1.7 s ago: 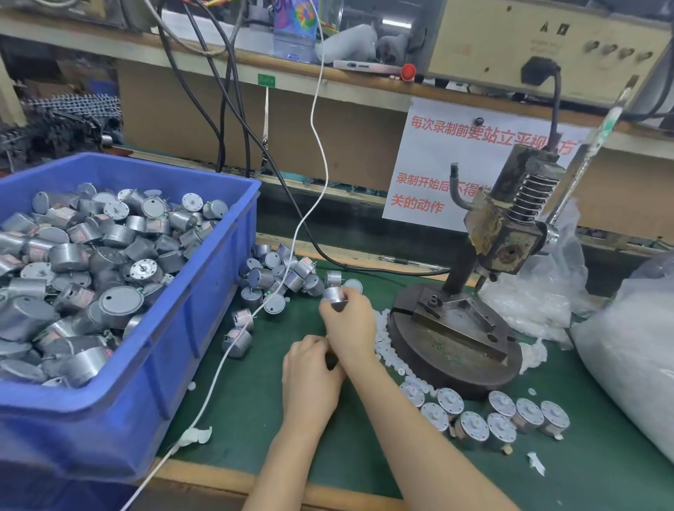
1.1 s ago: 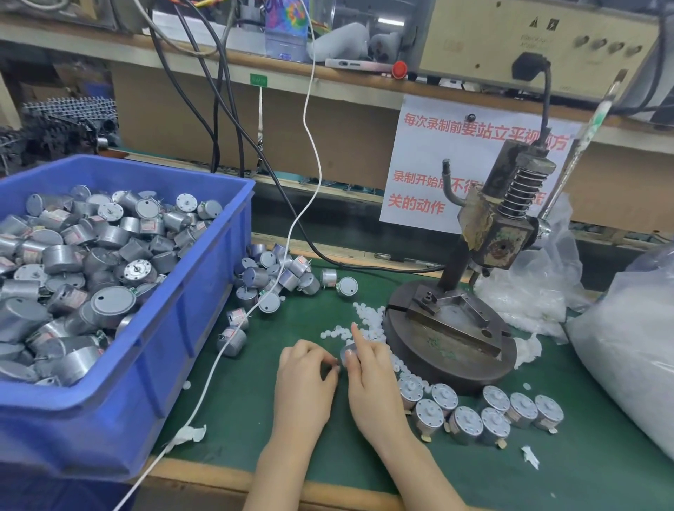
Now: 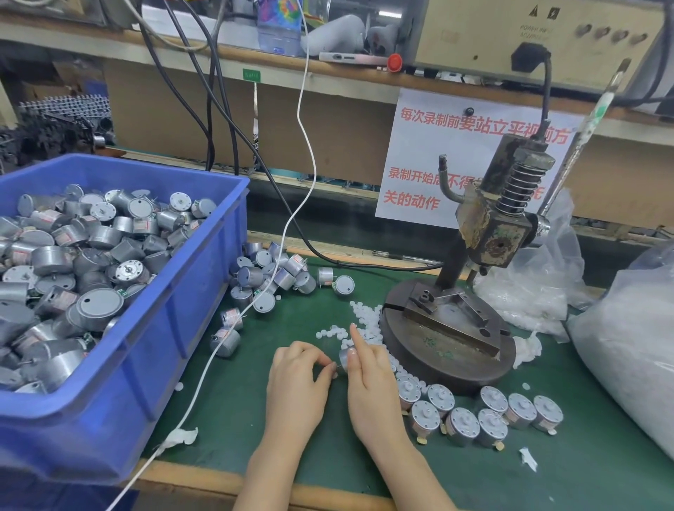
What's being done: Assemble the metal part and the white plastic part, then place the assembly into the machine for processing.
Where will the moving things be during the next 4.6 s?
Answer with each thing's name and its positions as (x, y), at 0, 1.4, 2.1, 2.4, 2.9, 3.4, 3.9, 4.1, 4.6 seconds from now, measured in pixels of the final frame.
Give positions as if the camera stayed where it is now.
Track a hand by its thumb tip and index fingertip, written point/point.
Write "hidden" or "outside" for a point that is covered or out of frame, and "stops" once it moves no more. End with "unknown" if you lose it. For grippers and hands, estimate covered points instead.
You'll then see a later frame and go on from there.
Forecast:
silver cylindrical motor: (347, 358) (337, 357) (368, 354) (438, 314) (461, 306) stops
metal press lever with green tape: (583, 137) (583, 137) (583, 137) (583, 137) (583, 137) (583, 137) (583, 137) (583, 137) (610, 164)
left hand: (332, 355)/(331, 364) (308, 350)/(319, 355) (309, 348)/(318, 355) (316, 351)/(318, 355) (352, 355)/(342, 318) (345, 350)/(328, 318) (331, 346)/(315, 319) (326, 347)/(315, 323) (327, 351)/(318, 326)
right hand: (352, 347)/(348, 316) (323, 366)/(320, 323) (348, 353)/(365, 321) (414, 312)/(425, 287) (440, 305)/(458, 287) (441, 311)/(464, 283) (452, 306)/(469, 277) (511, 275)/(517, 238) (606, 138)/(594, 136)

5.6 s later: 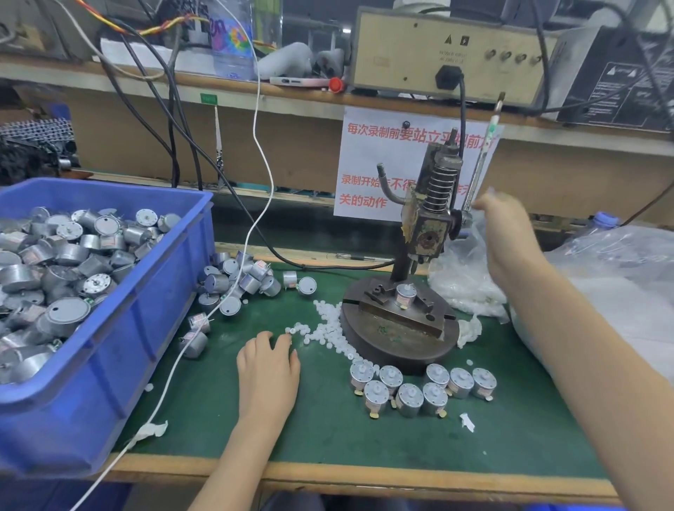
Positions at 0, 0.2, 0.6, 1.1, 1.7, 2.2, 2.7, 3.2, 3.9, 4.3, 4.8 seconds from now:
silver cylindrical motor: (405, 295) (405, 295) (402, 296) (346, 346) (373, 386) (418, 385) stops
silver cylindrical motor: (270, 287) (270, 287) (270, 287) (270, 287) (270, 287) (270, 287) (270, 287) (268, 286) (313, 315) (319, 353) (313, 354)
silver motor with white gear: (434, 398) (434, 398) (434, 398) (434, 398) (434, 398) (500, 421) stops
silver motor with white gear: (437, 376) (437, 376) (437, 376) (437, 376) (437, 376) (466, 360) stops
silver motor with white gear: (460, 381) (460, 381) (460, 381) (460, 381) (460, 381) (489, 380) stops
silver motor with white gear: (483, 382) (483, 382) (483, 382) (483, 382) (483, 382) (514, 387) stops
left hand: (291, 346)/(286, 333) (292, 349)/(291, 346) (298, 346)/(293, 343) (297, 351)/(293, 346) (294, 348)/(293, 344) (295, 351)/(294, 348) (310, 365)/(310, 357) (283, 347)/(292, 331) (305, 354)/(306, 351) (304, 348)/(305, 350) (290, 348)/(298, 353)
right hand: (472, 207)/(484, 190) (425, 298)/(431, 287) (397, 296)/(407, 281) (331, 352)/(335, 331) (362, 401)/(366, 377) (408, 398)/(412, 374) (313, 352)/(308, 340) (236, 318)/(241, 291) (314, 308)/(302, 296) (320, 345)/(312, 321) (310, 349)/(308, 318)

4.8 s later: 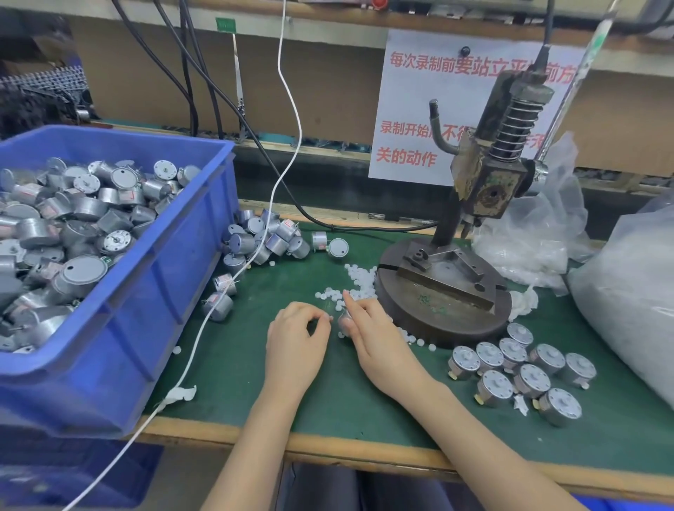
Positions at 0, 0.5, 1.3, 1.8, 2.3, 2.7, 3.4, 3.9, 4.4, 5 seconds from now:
silver cylindrical motor: (347, 322) (353, 331) (365, 347) (433, 280) (457, 260) (454, 259) (455, 262) (455, 262) (454, 262) (456, 326)
metal press lever with green tape: (579, 74) (579, 74) (579, 74) (579, 74) (579, 74) (579, 74) (671, 96) (661, 129) (594, 70) (594, 70)
left hand: (322, 315)/(330, 320) (318, 314)/(328, 320) (313, 314)/(324, 320) (315, 312)/(325, 321) (315, 313)/(325, 321) (329, 317)/(328, 312) (335, 314)/(333, 286) (334, 313)/(331, 284) (335, 314)/(331, 286) (333, 314)/(328, 290)
right hand: (343, 317)/(341, 284) (333, 324)/(333, 286) (357, 337)/(357, 323) (419, 283)/(428, 259) (435, 263)/(467, 262) (433, 263)/(464, 244) (644, 77)/(647, 85) (613, 128)/(635, 110) (446, 263)/(463, 245) (434, 333)/(451, 320)

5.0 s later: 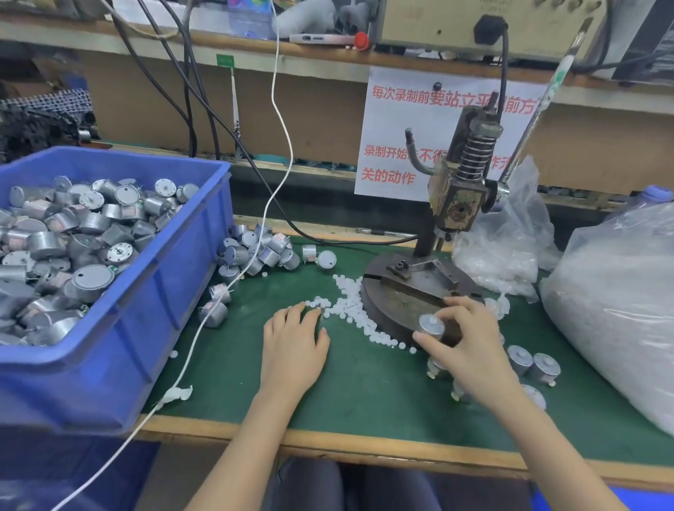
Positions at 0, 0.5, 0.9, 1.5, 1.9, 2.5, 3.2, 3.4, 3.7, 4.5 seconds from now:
silver cylindrical motor: (431, 328) hidden hidden hidden (423, 375) stops
silver cylindrical motor: (325, 260) (325, 260) (321, 259) (322, 257) (351, 320) (348, 327) (337, 334) (352, 325) (374, 312) (431, 277)
left hand: (321, 321)/(317, 298) (338, 323)/(336, 291) (334, 323)/(337, 301) (327, 326)/(329, 316) (316, 332)/(329, 326) (307, 342)/(331, 341) (305, 331)/(318, 307) (307, 332)/(317, 313) (306, 333)/(318, 308) (307, 326)/(319, 310)
right hand: (412, 336)/(428, 324) (387, 378)/(395, 332) (322, 270)/(321, 250) (320, 261)/(323, 241) (341, 319)/(343, 300) (348, 319)/(348, 293) (332, 325)/(329, 294) (323, 331)/(320, 299) (326, 327)/(323, 297) (415, 276)/(431, 260)

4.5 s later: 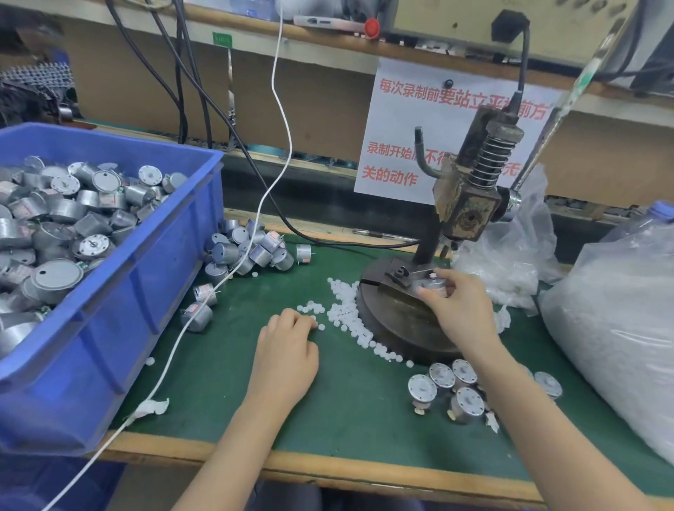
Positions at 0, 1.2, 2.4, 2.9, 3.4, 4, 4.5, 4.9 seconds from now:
silver cylindrical motor: (434, 287) (432, 280) (432, 280) (419, 303) (407, 378) (443, 382) stops
silver motor with white gear: (468, 405) (468, 405) (468, 405) (468, 405) hidden hidden (500, 405) (500, 403)
left hand: (300, 332)/(313, 316) (299, 337)/(313, 325) (304, 333)/(318, 314) (322, 332)/(326, 320) (322, 331)/(324, 323) (324, 333)/(326, 325) (327, 333)/(326, 326) (324, 340)/(319, 331)
right hand: (417, 285)/(433, 268) (550, 118)/(553, 104) (451, 272)/(455, 263) (404, 298)/(407, 277) (397, 403)/(396, 378) (433, 375)/(432, 367) (409, 379)/(407, 362) (302, 296)/(300, 294)

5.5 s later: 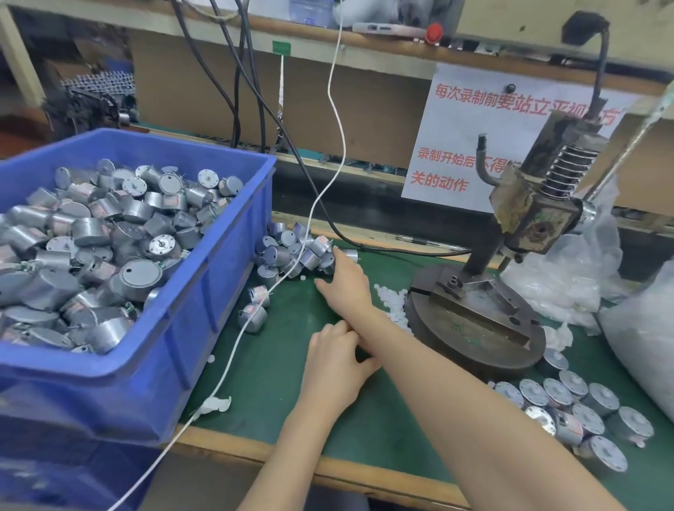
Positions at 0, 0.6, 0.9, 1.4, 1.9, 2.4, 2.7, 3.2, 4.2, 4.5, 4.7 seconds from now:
silver cylindrical motor: (327, 263) (377, 293) (392, 334) (388, 347) (380, 350) (378, 348) (392, 367) (468, 302) (488, 292) stops
metal press lever with green tape: (638, 132) (638, 132) (638, 132) (638, 132) (638, 132) (638, 132) (638, 132) (638, 132) (638, 132) outside outside
left hand: (379, 346)/(368, 344) (390, 353)/(375, 348) (382, 348)/(372, 346) (368, 343)/(365, 350) (365, 338)/(364, 347) (354, 337)/(356, 346) (359, 332)/(357, 343) (355, 330)/(355, 344) (352, 326)/(353, 341) (357, 332)/(354, 312) (366, 331)/(361, 302)
right hand: (317, 277)/(334, 246) (363, 291)/(372, 279) (385, 336)/(386, 308) (385, 339)/(380, 310) (376, 343)/(373, 311) (360, 353)/(355, 316) (382, 359)/(386, 345) (456, 303)/(463, 280) (599, 180)/(604, 161) outside outside

